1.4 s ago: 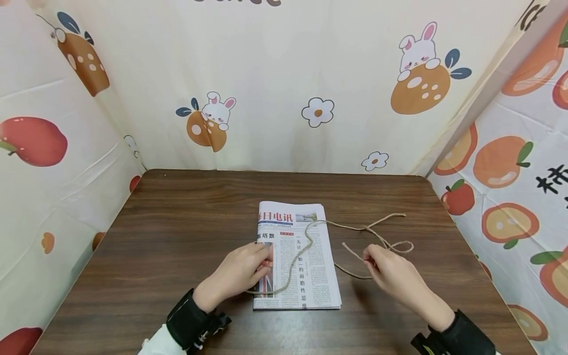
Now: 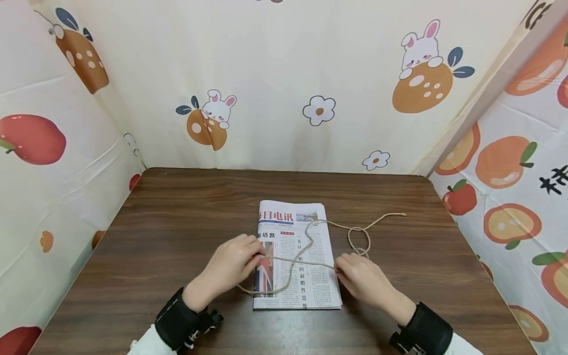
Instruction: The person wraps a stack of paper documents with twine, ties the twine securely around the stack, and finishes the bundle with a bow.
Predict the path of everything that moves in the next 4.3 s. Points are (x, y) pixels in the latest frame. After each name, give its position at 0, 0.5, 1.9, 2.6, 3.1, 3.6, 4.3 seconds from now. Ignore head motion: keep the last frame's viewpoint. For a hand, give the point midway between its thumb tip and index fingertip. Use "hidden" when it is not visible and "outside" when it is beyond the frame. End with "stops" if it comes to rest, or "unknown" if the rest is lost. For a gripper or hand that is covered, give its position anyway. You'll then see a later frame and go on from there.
length of beige twine: (309, 246) (306, 248) (306, 232) (308, 240) (310, 238) (309, 232) (309, 232)
left hand: (264, 258) (229, 247) (190, 250) (166, 261) (207, 248) (266, 264) (287, 284)
right hand: (340, 275) (351, 262) (299, 192) (283, 216) (304, 218) (316, 229) (319, 242)

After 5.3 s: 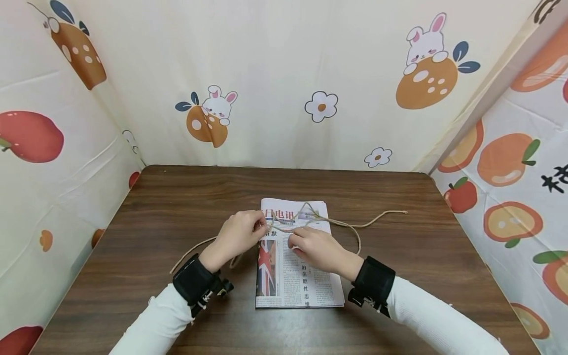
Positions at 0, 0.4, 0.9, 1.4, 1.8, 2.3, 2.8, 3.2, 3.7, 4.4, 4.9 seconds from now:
length of beige twine: (297, 228) (297, 222) (299, 221) (300, 223) (301, 226) (301, 227) (303, 230) (306, 234) (307, 239) stops
left hand: (263, 229) (256, 217) (250, 212) (249, 214) (248, 216) (245, 218) (244, 219) (246, 220) (256, 223) (299, 258) (296, 264)
right hand: (293, 251) (275, 245) (266, 239) (269, 242) (277, 249) (297, 248) (323, 239) (334, 245) (322, 261) (314, 260) (320, 242)

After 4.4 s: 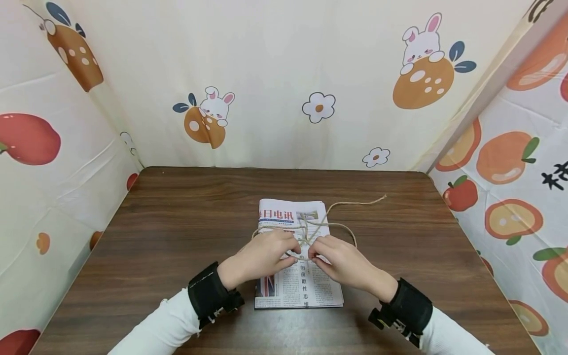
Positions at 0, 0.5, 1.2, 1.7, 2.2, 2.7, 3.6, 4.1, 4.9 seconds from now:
left hand: (297, 259) (294, 265) (284, 273) (278, 274) (258, 262) (221, 249) (177, 247) (198, 240) (246, 238)
right hand: (312, 260) (318, 243) (324, 220) (327, 223) (338, 224) (349, 223) (367, 229) (355, 230) (346, 236)

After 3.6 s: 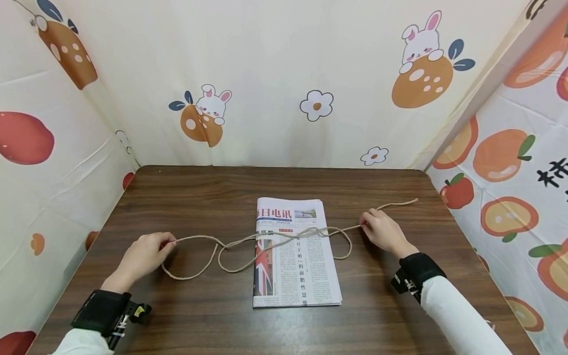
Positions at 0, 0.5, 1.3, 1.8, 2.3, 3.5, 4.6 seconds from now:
left hand: (174, 246) (195, 240) (244, 236) (218, 237) (194, 242) (241, 248) (243, 249)
right hand: (365, 227) (353, 228) (344, 234) (353, 230) (365, 230) (335, 243) (344, 235)

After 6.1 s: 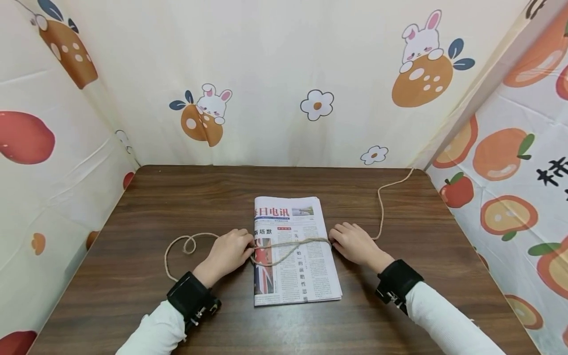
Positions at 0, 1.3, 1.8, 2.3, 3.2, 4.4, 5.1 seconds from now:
left hand: (251, 250) (247, 246) (256, 246) (255, 248) (253, 252) (257, 262) (259, 267)
right hand: (334, 244) (361, 243) (339, 247) (338, 238) (315, 215) (319, 221) (334, 230)

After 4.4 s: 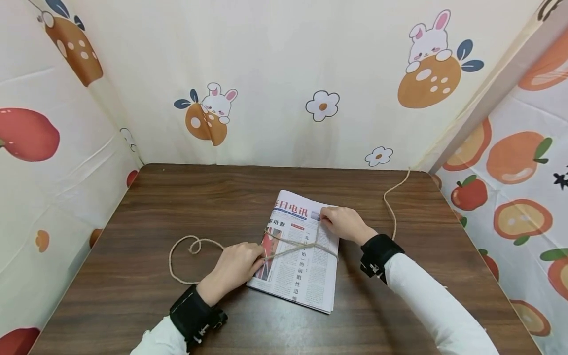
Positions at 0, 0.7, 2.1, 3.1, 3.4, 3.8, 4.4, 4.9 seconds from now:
folded newspaper stack: (299, 250) (305, 253) (307, 248) (309, 241) stops
left hand: (261, 263) (263, 268) (264, 265) (260, 241) (259, 242) (260, 241) (260, 238) (258, 237)
right hand: (324, 222) (338, 231) (340, 234) (347, 241) (349, 239) (352, 238) (356, 236) (359, 235)

